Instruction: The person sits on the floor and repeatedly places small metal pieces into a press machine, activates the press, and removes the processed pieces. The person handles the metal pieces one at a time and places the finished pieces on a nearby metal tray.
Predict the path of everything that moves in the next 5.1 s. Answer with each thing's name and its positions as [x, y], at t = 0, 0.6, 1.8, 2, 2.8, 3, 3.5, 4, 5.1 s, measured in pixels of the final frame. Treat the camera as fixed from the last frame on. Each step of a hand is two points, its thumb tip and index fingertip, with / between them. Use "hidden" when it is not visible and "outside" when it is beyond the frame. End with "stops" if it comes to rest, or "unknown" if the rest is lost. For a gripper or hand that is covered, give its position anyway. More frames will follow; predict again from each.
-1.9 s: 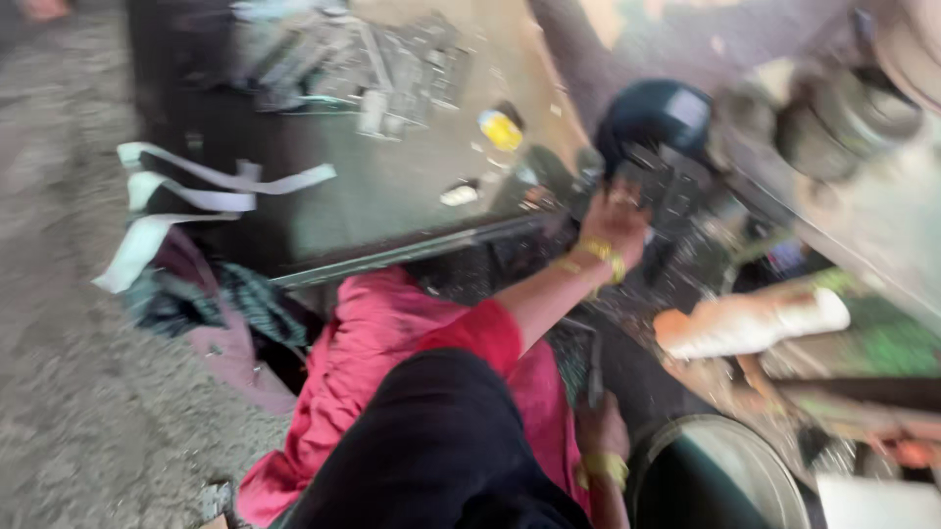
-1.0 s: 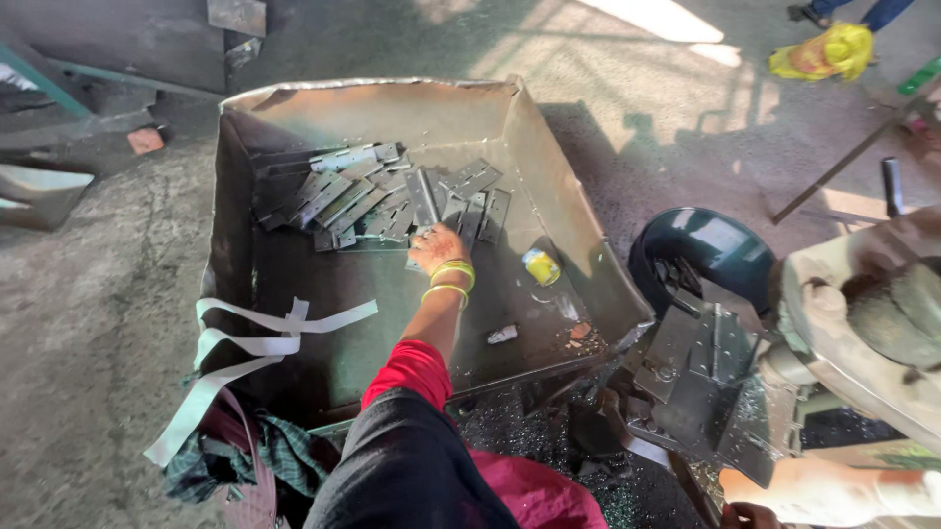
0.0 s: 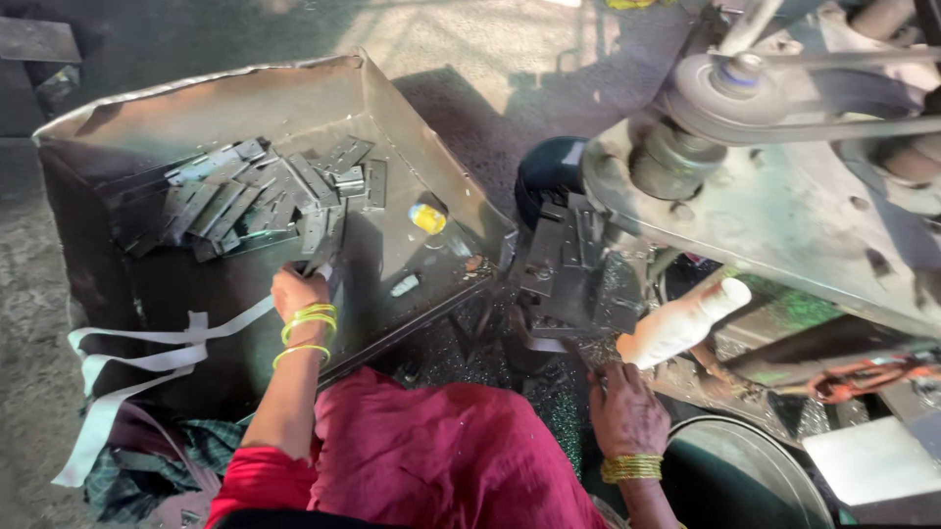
metal press lever handle: [581, 364] [589, 378] [584, 383] [583, 384] [571, 409] [578, 402] [569, 411] [570, 411] [588, 384]
steel hinge: [322, 262] [564, 310] [569, 280] [570, 270] [573, 259] [577, 244] [576, 242] [580, 224] hidden
left hand: [312, 270]/[304, 265] [567, 353]/[573, 328] [564, 324]/[569, 298] [566, 311]/[571, 296] [563, 296]/[557, 277] [566, 280]/[561, 258] [559, 284]/[559, 257] [560, 257]/[561, 234] [570, 317]/[564, 306]
right hand: [592, 376]/[607, 373] [590, 391]/[608, 371] [571, 404]/[598, 381] [577, 411]/[600, 391] [569, 431]/[580, 432] [573, 426]/[585, 431] [568, 431]/[579, 431] [565, 436]/[575, 435] [582, 402]/[601, 385]

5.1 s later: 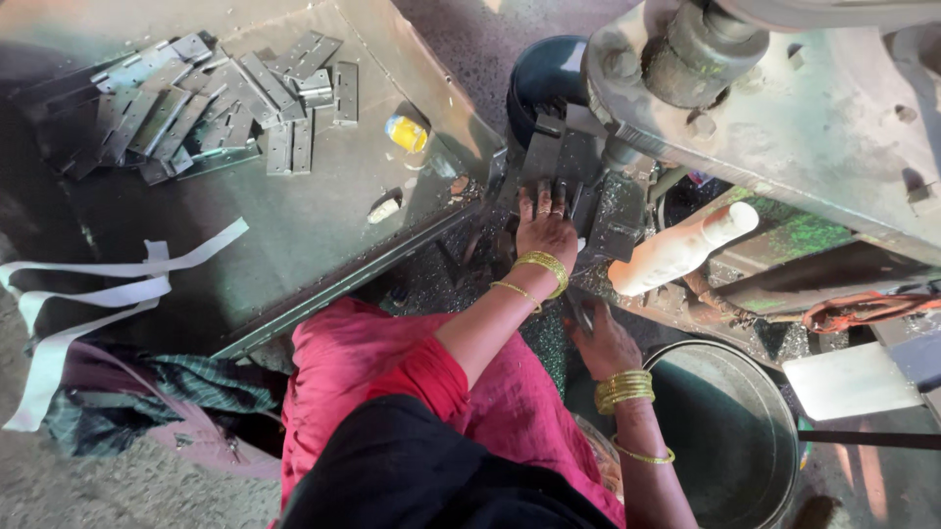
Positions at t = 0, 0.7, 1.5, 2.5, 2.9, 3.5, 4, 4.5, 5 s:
metal press lever handle: [578, 309] [556, 330] [558, 338] [583, 293] [572, 288] [576, 302] [558, 330] [567, 319] [572, 321]
steel hinge: [290, 145] [290, 145] [290, 145] [288, 147] [320, 190] [557, 220] [565, 189] [568, 166] [572, 153]
left hand: [562, 241]/[557, 229] [565, 226]/[560, 200] [581, 191]/[577, 168] [310, 167]/[277, 147] [305, 203]/[308, 198] [555, 260]/[552, 237] [551, 242]/[556, 219] [561, 227]/[564, 203] [567, 200]/[567, 178]
right hand: [571, 326]/[590, 309] [551, 355]/[563, 359] [557, 356]/[567, 359] [609, 293]/[622, 281] [590, 289]/[600, 283] [577, 302]/[590, 289] [554, 348]/[568, 347] [563, 344]/[576, 349] [563, 350]/[572, 357]

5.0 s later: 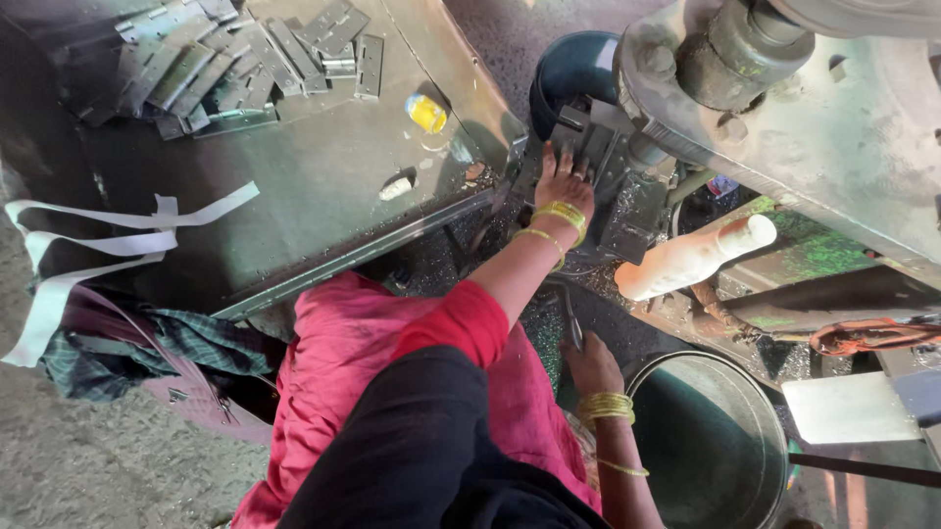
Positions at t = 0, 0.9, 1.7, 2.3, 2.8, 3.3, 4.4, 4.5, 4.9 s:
metal press lever handle: [572, 320] [590, 315] [558, 331] [562, 326] [570, 323] [562, 326] [562, 327] [566, 326] [600, 292]
left hand: [580, 197]/[583, 176] [613, 219]/[615, 206] [559, 233]/[559, 217] [561, 232]/[554, 233] [561, 173]/[568, 148] [569, 197]/[574, 183] [583, 193]/[588, 168] [578, 198]/[585, 172] [360, 64]/[347, 49]
right hand: [560, 348]/[568, 356] [585, 319]/[606, 301] [547, 352]/[558, 356] [554, 340]/[567, 345] [556, 343]/[570, 351] [554, 345]/[566, 350] [556, 352]/[568, 356] [562, 351]/[577, 351] [659, 276]/[672, 263]

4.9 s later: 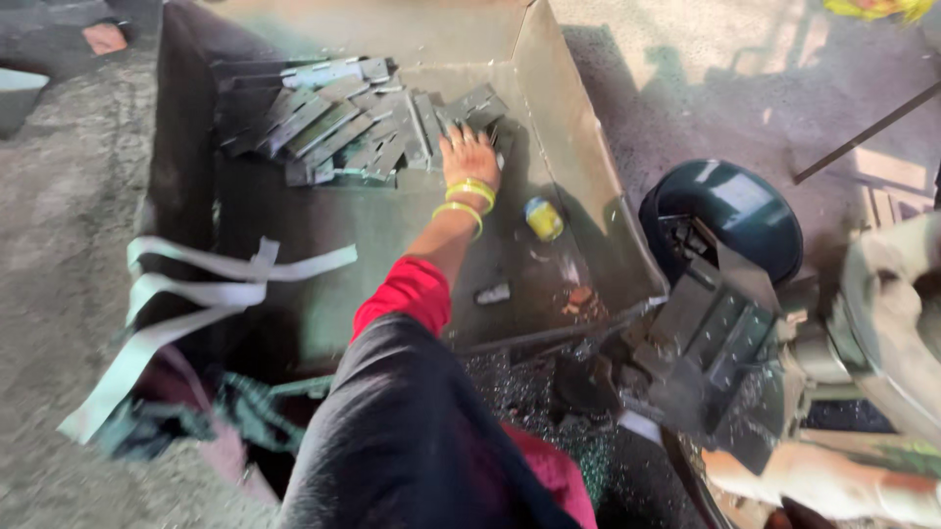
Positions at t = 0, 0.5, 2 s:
metal press lever handle: [691, 478] [691, 478] [644, 482]
narrow steel hinge: [500, 144] [506, 174] [506, 174]
bunch of steel hinges: [456, 125] [422, 169] [355, 255]
left hand: [485, 147]/[477, 130] [455, 182]/[460, 161] [648, 419]/[651, 393]
right hand: [774, 486]/[795, 477] [775, 476]/[787, 475] [624, 492]/[658, 479]

